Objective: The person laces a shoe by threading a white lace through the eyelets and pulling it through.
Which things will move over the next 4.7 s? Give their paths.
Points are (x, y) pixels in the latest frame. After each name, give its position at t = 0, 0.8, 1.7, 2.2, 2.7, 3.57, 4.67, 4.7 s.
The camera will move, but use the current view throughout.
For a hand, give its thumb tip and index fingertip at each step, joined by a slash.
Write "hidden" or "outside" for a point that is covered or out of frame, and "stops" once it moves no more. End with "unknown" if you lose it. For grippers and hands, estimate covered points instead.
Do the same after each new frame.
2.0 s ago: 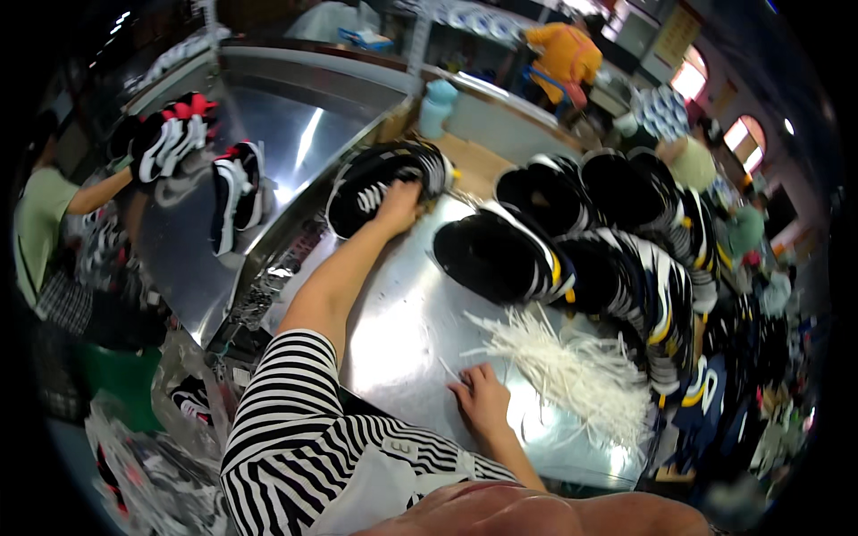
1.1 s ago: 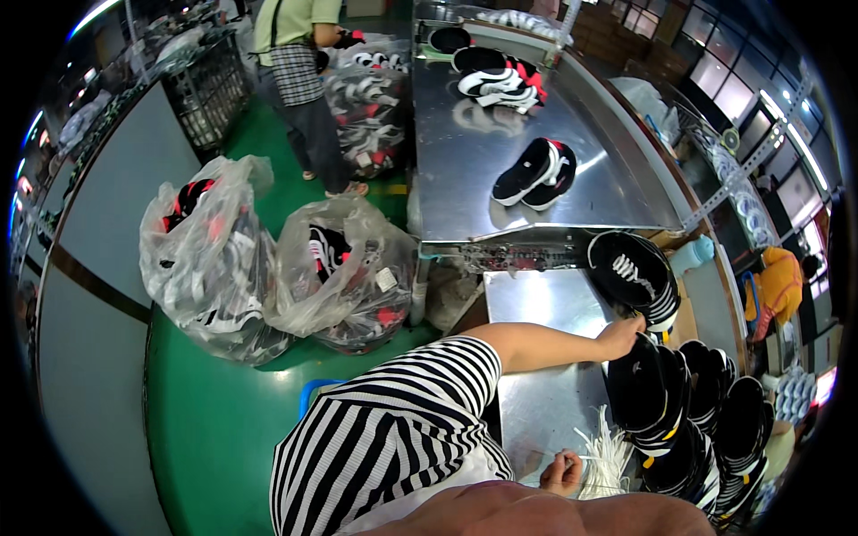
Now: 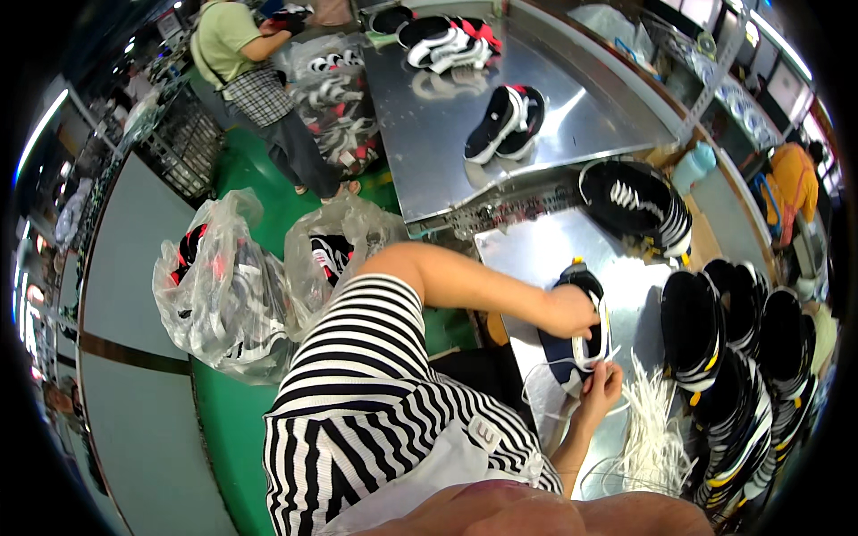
navy shoe upper with white and yellow trim: (576, 328) (617, 340) (605, 355) (603, 335) (597, 341) (675, 346) (604, 372) (603, 370)
white shoelace: (534, 386) (573, 381) (568, 396) (553, 390) (548, 394) (587, 358) (589, 395) (588, 394)
lacing hook tool with wrapped handle: hidden (609, 382) (606, 405) (632, 417) hidden hidden (615, 393) (614, 393)
left hand: (582, 339)/(579, 324) (616, 344)/(612, 354) (594, 377)/(600, 369) (597, 341)/(596, 346) (601, 337)/(577, 340) (639, 315)/(649, 300) (593, 388)/(589, 377) (592, 388)/(588, 378)
right hand: (600, 363)/(601, 362) (603, 369)/(616, 368) (600, 389)/(606, 388) (618, 397)/(638, 393) (619, 370)/(631, 368) (530, 438)/(533, 437) (607, 379)/(613, 374) (607, 379)/(612, 374)

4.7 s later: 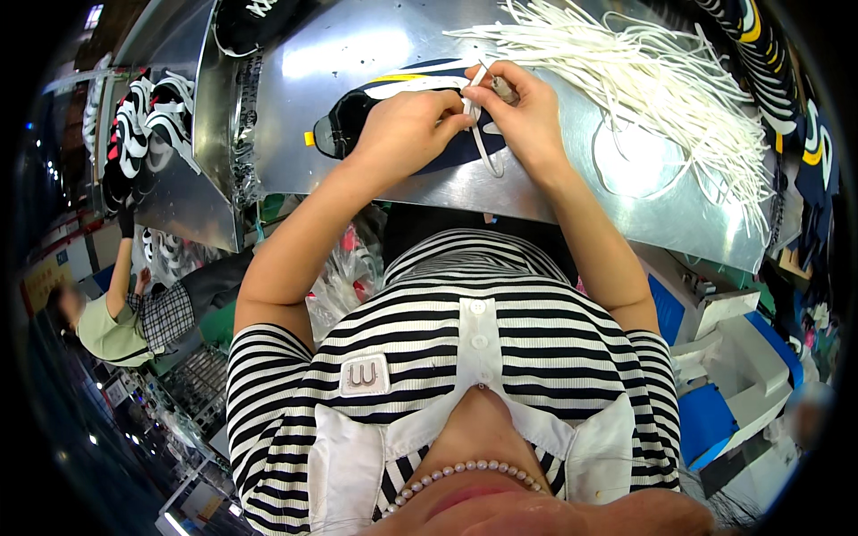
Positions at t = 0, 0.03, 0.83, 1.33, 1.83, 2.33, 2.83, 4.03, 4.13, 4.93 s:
navy shoe upper with white and yellow trim: (422, 114) (420, 113) (397, 129) (436, 115) (427, 114) (449, 114) (415, 134) (460, 100) (479, 112) (439, 123)
white shoelace: (480, 127) (479, 128) (460, 123) (449, 120) (452, 166) (464, 145) (443, 166) (466, 138) (497, 160) (488, 136)
lacing hook tool with wrapped handle: (503, 88) (502, 90) hidden hidden hidden hidden hidden hidden hidden (518, 108)
left hand: (468, 121)/(457, 115) (469, 121)/(458, 116) (475, 122)/(469, 110) (408, 141)/(430, 129) (448, 142)/(447, 143) (463, 119)/(466, 120) (410, 132)/(412, 132) (434, 222)/(454, 223) (433, 105)/(444, 97) (479, 95)/(467, 122)
right hand: (469, 93)/(471, 81) (469, 94)/(472, 80) (499, 138)/(498, 128) (479, 175)/(491, 151) (502, 110)/(535, 73) (511, 101)/(528, 91) (459, 103)/(486, 91) (522, 124)/(561, 92) (538, 114)/(578, 91) (488, 111)/(500, 84)

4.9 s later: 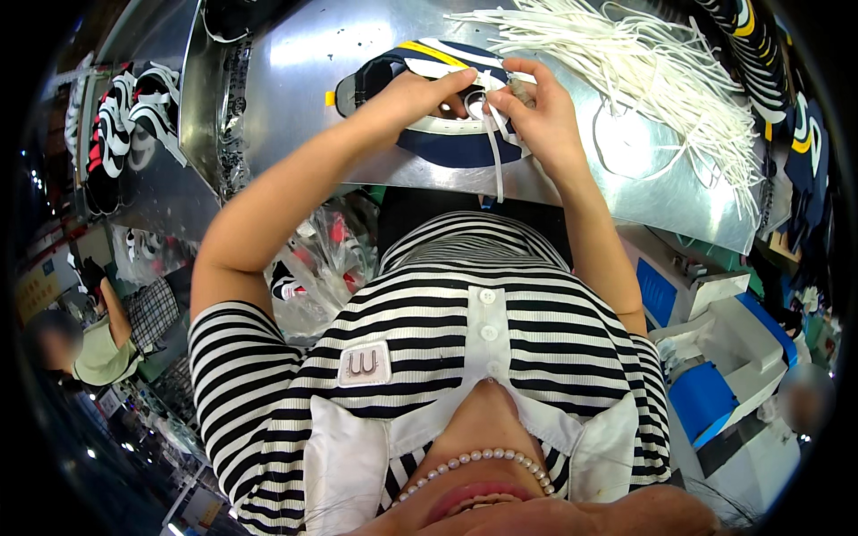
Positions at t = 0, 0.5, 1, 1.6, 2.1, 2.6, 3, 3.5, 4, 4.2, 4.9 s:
navy shoe upper with white and yellow trim: (440, 105) (434, 103) (433, 101) (434, 101) (434, 121) (429, 120) (436, 115) (438, 118) (438, 122) (452, 131) (443, 127)
white shoelace: (489, 118) (483, 125) (477, 142) (479, 119) (474, 114) (474, 121) (476, 130) (477, 131) (472, 140) (487, 151) (479, 152)
lacing hook tool with wrapped handle: (520, 91) hidden hidden (483, 66) hidden hidden hidden hidden hidden (504, 171) (474, 133)
left hand: (483, 77)/(467, 104) (468, 99)/(455, 97) (466, 106)/(468, 103) (467, 98)/(460, 89) (405, 129)/(427, 130) (442, 158)/(433, 153) (436, 139)/(418, 125) (449, 144)/(429, 124) (452, 156)/(444, 135) (465, 174)/(456, 160) (448, 171)/(447, 164)
right hand: (490, 92)/(501, 67) (496, 105)/(502, 96) (473, 98)/(487, 89) (483, 70)/(479, 62) (474, 63)/(478, 54) (488, 68)/(488, 54) (476, 132)/(476, 110) (476, 151)/(486, 141) (477, 157)/(487, 138) (497, 181)/(509, 169) (468, 140)/(470, 131)

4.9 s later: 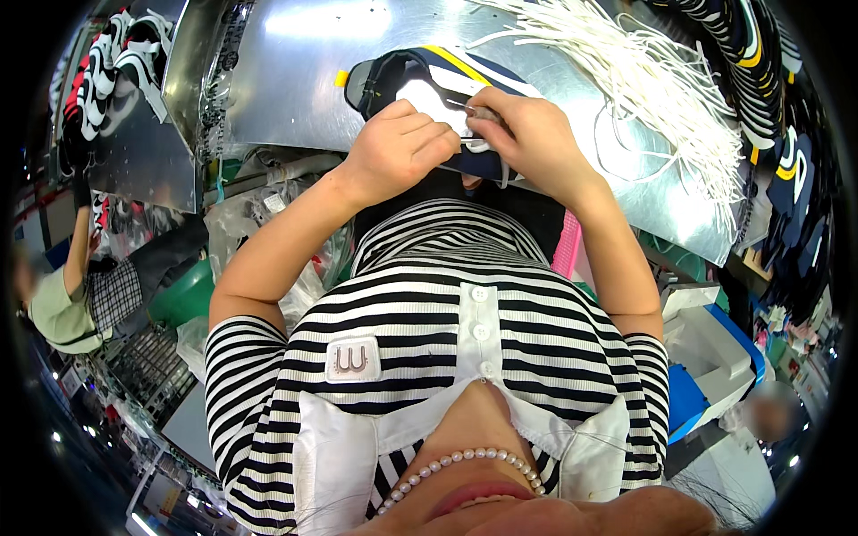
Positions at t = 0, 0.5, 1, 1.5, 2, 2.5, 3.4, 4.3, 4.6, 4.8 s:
navy shoe upper with white and yellow trim: (449, 105) (459, 112) (441, 115) (445, 108) (460, 112) (453, 103) (472, 45) (457, 75) stops
white shoelace: (483, 134) (521, 98) (484, 127) (488, 124) (497, 105) (496, 112) (486, 73) (505, 72) (505, 70) (512, 80)
lacing hook tool with wrapped handle: (480, 114) (695, 24) (493, 77) (514, 111) (526, 101) (536, 91) hidden (543, 85) (539, 77) hidden
left hand: (447, 149)/(449, 142) (450, 156)/(454, 136) (465, 103)/(450, 72) (467, 104)/(454, 67) (460, 95)/(456, 56) (444, 103)/(444, 74) (471, 66)/(478, 50) (476, 98)/(473, 81) (485, 103)/(470, 84) (485, 101)/(467, 88)
right hand: (474, 120)/(475, 112) (608, 2)/outside (471, 85)/(472, 62) (494, 111)/(506, 98) (530, 92)/(526, 81) (518, 85)/(523, 77) (479, 230)/(487, 225) (515, 73)/(517, 64) (513, 65)/(521, 56) (515, 104)/(527, 92)

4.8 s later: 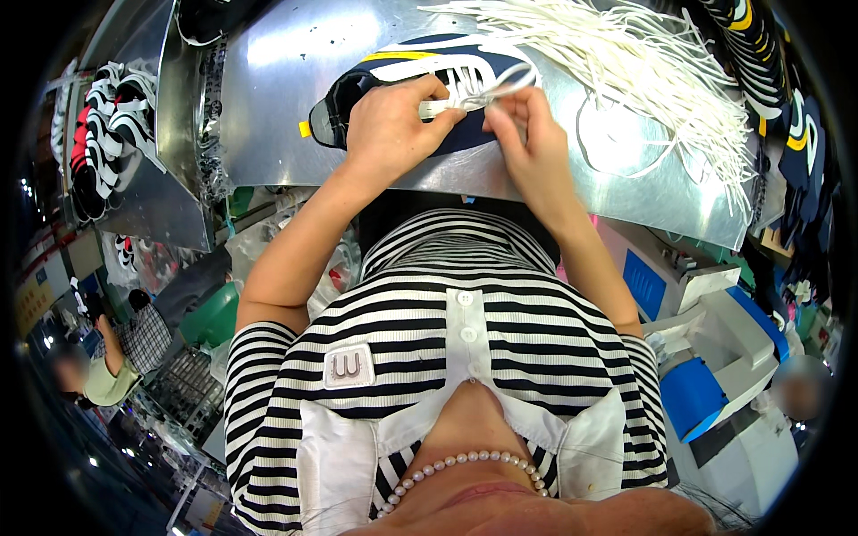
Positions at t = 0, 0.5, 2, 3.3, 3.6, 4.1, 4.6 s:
navy shoe upper with white and yellow trim: (426, 91) (432, 95) (441, 135) (418, 131) (411, 132) (421, 129) (419, 131)
white shoelace: (480, 88) (486, 97) (502, 137) (460, 125) (448, 131) (459, 131) (459, 131)
lacing hook tool with wrapped handle: hidden hidden hidden (481, 94) (474, 107) (498, 122) hidden
left hand: (457, 114)/(438, 103) (460, 124)/(446, 111) (450, 168)/(452, 146) (446, 128)/(432, 86) (445, 117)/(427, 89) (441, 121)/(425, 85) (424, 119)/(423, 83)
right hand: (486, 114)/(498, 98) (481, 130)/(498, 114) (690, 37)/(692, 21) (456, 95)/(457, 82) (455, 110)/(452, 92) (470, 123)/(479, 112) (475, 112)/(481, 94)

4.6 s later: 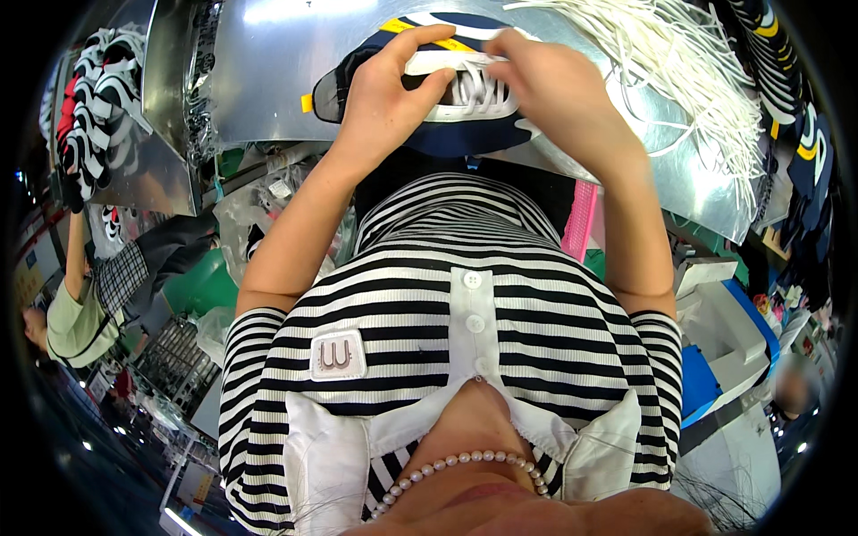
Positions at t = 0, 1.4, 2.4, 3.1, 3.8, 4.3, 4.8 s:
navy shoe upper with white and yellow trim: (436, 86) (451, 51) (444, 54) (457, 82) (445, 93) (439, 93) (361, 61)
white shoelace: (480, 88) (480, 51) (473, 51) (502, 87) (472, 91) (462, 91) (438, 42)
lacing hook tool with wrapped handle: hidden (516, 143) hidden (553, 63) (502, 116) (491, 117) (497, 79)
left hand: (442, 74)/(444, 36) (430, 59)/(417, 17) (453, 91)/(438, 71) (465, 121)/(474, 97) (458, 71)/(446, 77) (433, 97)/(431, 92) (342, 124)/(353, 77)
right hand: (500, 70)/(508, 53) (487, 138)/(479, 115) (491, 110)/(501, 106) (533, 63)/(531, 51) (493, 121)/(489, 109) (488, 121)/(486, 111) (457, 89)/(468, 78)

